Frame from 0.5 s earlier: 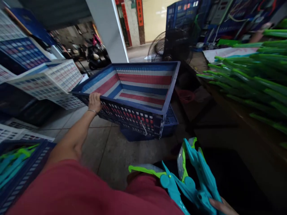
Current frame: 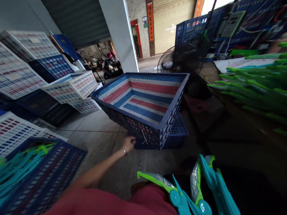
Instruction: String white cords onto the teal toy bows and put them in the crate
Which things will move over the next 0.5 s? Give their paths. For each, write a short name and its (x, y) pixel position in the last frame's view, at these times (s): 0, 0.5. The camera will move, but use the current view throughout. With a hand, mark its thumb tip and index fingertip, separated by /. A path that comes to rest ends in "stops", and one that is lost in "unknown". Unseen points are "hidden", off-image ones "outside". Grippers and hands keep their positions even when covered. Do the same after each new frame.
left hand: (139, 137)/(139, 134) outside

